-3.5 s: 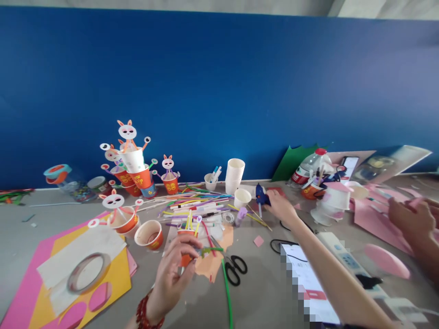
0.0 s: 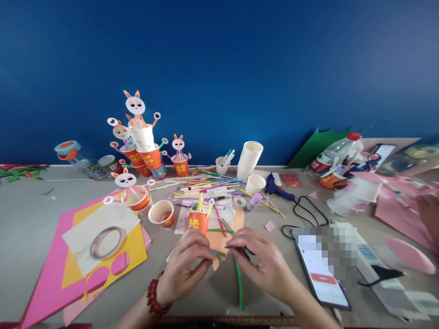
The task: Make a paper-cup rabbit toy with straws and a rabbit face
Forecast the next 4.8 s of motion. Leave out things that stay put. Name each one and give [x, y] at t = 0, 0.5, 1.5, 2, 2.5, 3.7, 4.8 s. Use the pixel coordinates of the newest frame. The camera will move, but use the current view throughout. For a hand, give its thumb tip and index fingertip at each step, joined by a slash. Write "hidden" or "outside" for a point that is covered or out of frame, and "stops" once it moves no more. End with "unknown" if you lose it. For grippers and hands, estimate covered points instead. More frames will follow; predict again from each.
paper rabbit face: [217, 253] [217, 252] [216, 255] [216, 252] [215, 250] [215, 247] [217, 243]
left hand: [208, 257]/[216, 259] [212, 246]/[209, 247] [213, 244]/[209, 244] [216, 245]/[211, 242] [218, 245]/[211, 244] [215, 244]/[211, 241] [208, 241]/[208, 235]
right hand: [236, 247]/[228, 248] [231, 246]/[222, 242] [226, 245]/[219, 237] [226, 245]/[219, 237] [224, 246]/[217, 238] [223, 251]/[220, 241] [225, 244]/[223, 237]

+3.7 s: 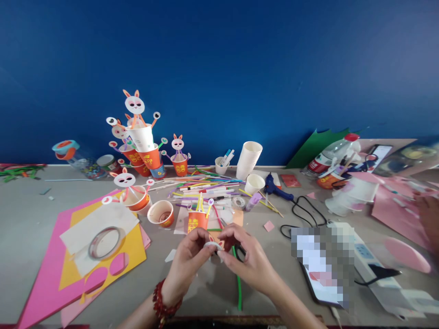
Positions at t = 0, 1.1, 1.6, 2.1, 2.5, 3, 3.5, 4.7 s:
paper rabbit face: [215, 247] [216, 243] [207, 243] [193, 236] [146, 225] [171, 224] [190, 231] [228, 228]
left hand: [215, 244]/[210, 241] [208, 241]/[207, 235] [198, 238]/[199, 235] [179, 231]/[182, 228] [127, 228]/[132, 219] [152, 224]/[157, 217] [174, 230]/[179, 223] [197, 232]/[193, 211]
right hand: [223, 251]/[220, 241] [224, 244]/[222, 237] [234, 231]/[235, 239] [257, 226]/[261, 245] [280, 225]/[284, 244] [264, 236]/[266, 241] [238, 236]/[236, 238] [237, 227]/[238, 229]

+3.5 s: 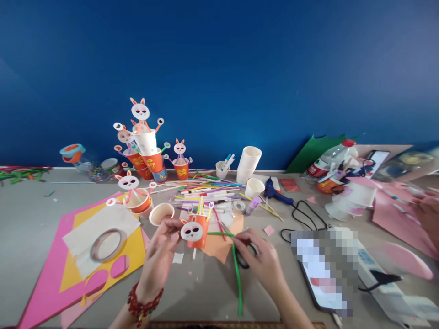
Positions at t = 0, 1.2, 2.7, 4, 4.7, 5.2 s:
paper rabbit face: [191, 232] [228, 230] [217, 252] [217, 213] stops
red paper cup with yellow straws: [200, 231] [199, 230] [203, 253] [209, 261] stops
left hand: [176, 231]/[180, 225] [197, 234]/[193, 214] [200, 237]/[202, 220] [206, 243]/[209, 227] stops
right hand: [238, 238]/[236, 240] [237, 229]/[238, 232] [228, 250]/[231, 252] [226, 211]/[231, 214] stops

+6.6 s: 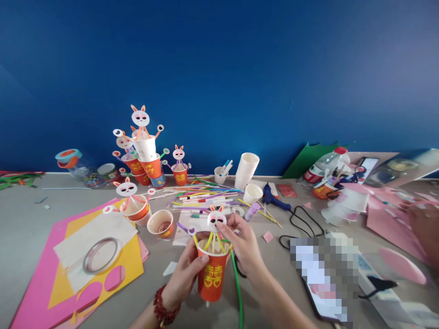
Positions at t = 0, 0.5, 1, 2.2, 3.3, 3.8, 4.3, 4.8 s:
right hand: [219, 222]/[228, 232] [219, 222]/[228, 234] [219, 222]/[228, 234] [215, 228]/[216, 223] [213, 231]/[215, 230] [215, 231]/[215, 228] [235, 227]/[227, 215] [216, 258]/[216, 235]

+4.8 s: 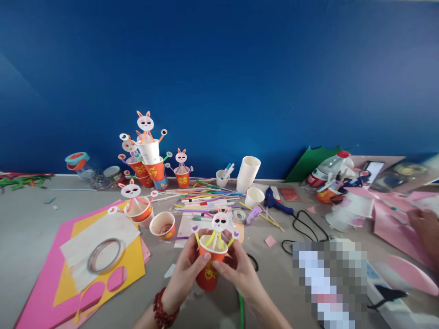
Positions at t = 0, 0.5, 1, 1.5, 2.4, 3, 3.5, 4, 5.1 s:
paper rabbit face: [221, 222] [222, 220] [216, 228] [211, 229] [214, 222] [216, 149] [190, 131] [184, 139] [178, 141]
red paper cup with yellow straws: [210, 266] [216, 261] [213, 266] [211, 266] [212, 260] [204, 175] [186, 156] [183, 161] [181, 163]
left hand: [208, 251]/[209, 231] [194, 236]/[195, 220] [205, 228]/[206, 229] [210, 233]/[212, 225] [201, 228]/[202, 217] [188, 243]/[192, 242] [202, 254]/[207, 257] [207, 258]/[208, 262] [207, 258]/[208, 263]
right hand: [217, 260]/[217, 237] [220, 257]/[225, 228] [215, 268]/[219, 237] [213, 268]/[220, 232] [215, 260]/[218, 232] [204, 176]/[218, 157] [185, 155]/[197, 142] [183, 162]/[193, 147] [181, 166]/[192, 149]

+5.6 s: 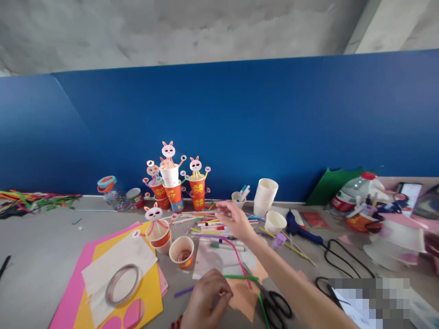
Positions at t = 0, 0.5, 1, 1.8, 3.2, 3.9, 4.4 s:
green straw: [241, 278] [241, 278] [242, 288] [241, 288] [239, 274] [244, 264] [251, 258]
short purple straw: [183, 292] [183, 292] [204, 290] [205, 294] [226, 291] stops
left hand: [230, 292]/[232, 302] [220, 280]/[223, 289] [219, 284]/[221, 285] [194, 294]/[198, 288] [194, 313]/[198, 308] [212, 258]/[219, 253] [226, 276]/[228, 277]
right hand: [218, 215]/[217, 207] [255, 276]/[253, 279] [255, 288]/[252, 285] [258, 286]/[257, 289] [259, 279]/[257, 281] [264, 274]/[261, 273] [268, 270]/[265, 271]

